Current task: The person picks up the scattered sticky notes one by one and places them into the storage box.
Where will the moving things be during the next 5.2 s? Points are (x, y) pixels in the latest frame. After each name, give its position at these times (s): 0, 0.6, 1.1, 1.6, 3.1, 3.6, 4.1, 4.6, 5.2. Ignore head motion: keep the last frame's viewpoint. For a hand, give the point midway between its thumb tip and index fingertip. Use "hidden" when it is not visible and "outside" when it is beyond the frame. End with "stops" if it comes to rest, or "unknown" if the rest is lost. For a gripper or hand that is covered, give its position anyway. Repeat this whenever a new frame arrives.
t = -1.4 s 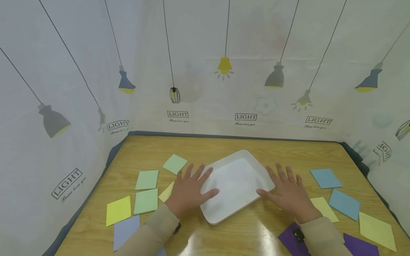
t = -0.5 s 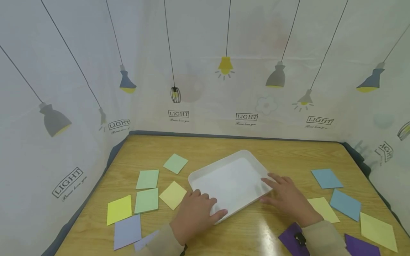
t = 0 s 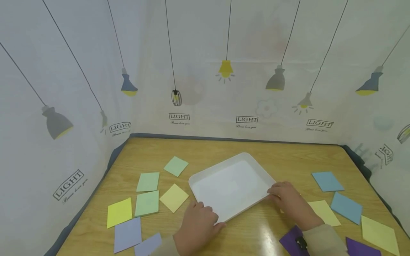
left hand: (218, 221) (214, 219) (206, 212) (203, 208) stops
right hand: (264, 193) (266, 198) (266, 206) (264, 210) (262, 215) (274, 202) (280, 197) (285, 195) (286, 192)

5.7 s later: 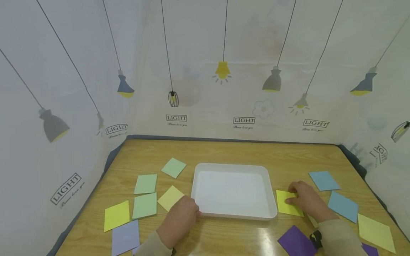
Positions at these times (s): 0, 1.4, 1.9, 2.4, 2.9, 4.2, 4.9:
bright yellow sticky note pad: (290, 203) (288, 193) (288, 192) (288, 190) (278, 189) (262, 200) (259, 202)
right hand: (283, 193) (286, 185) (287, 184) (286, 181) (276, 181) (259, 188) (257, 189)

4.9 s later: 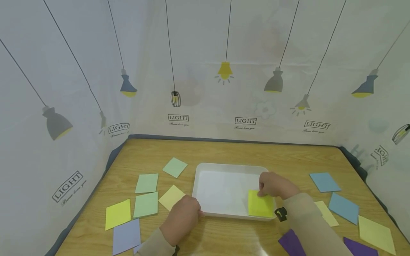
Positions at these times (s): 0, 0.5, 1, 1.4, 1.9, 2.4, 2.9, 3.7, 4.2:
right hand: (258, 190) (257, 190) (255, 190) (255, 190) (254, 190) (255, 190) (254, 188) (262, 189) (267, 190)

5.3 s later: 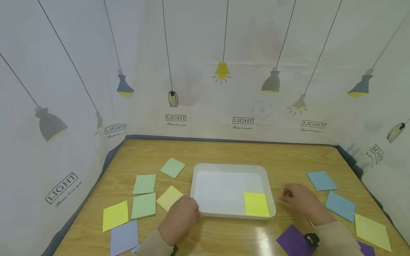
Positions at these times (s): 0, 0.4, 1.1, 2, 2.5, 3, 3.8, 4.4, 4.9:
pale yellow sticky note pad: (318, 213) (318, 213) (318, 213) (318, 213) (318, 213) (319, 214) (319, 212) (314, 202) (308, 197)
right hand: (277, 194) (285, 196) (297, 198) (303, 200) (303, 199) (303, 199) (306, 195) (304, 187) (299, 184)

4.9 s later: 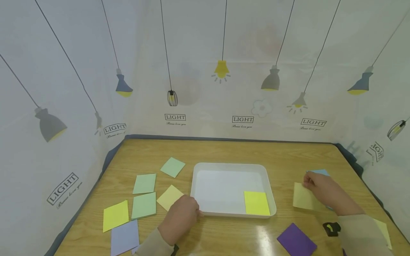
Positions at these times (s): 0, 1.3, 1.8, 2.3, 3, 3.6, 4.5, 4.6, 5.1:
pale yellow sticky note pad: (307, 196) (288, 186) (282, 184) (275, 182) (263, 181) (257, 180) stops
right hand: (299, 183) (282, 173) (275, 171) (269, 170) (257, 168) (252, 166) (249, 168) stops

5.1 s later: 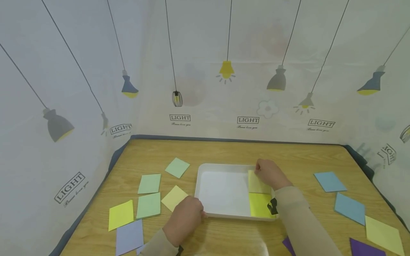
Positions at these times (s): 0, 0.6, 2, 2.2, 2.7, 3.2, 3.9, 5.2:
right hand: (254, 169) (254, 171) (254, 171) (255, 169) (261, 165) (262, 167) (270, 172) (298, 188)

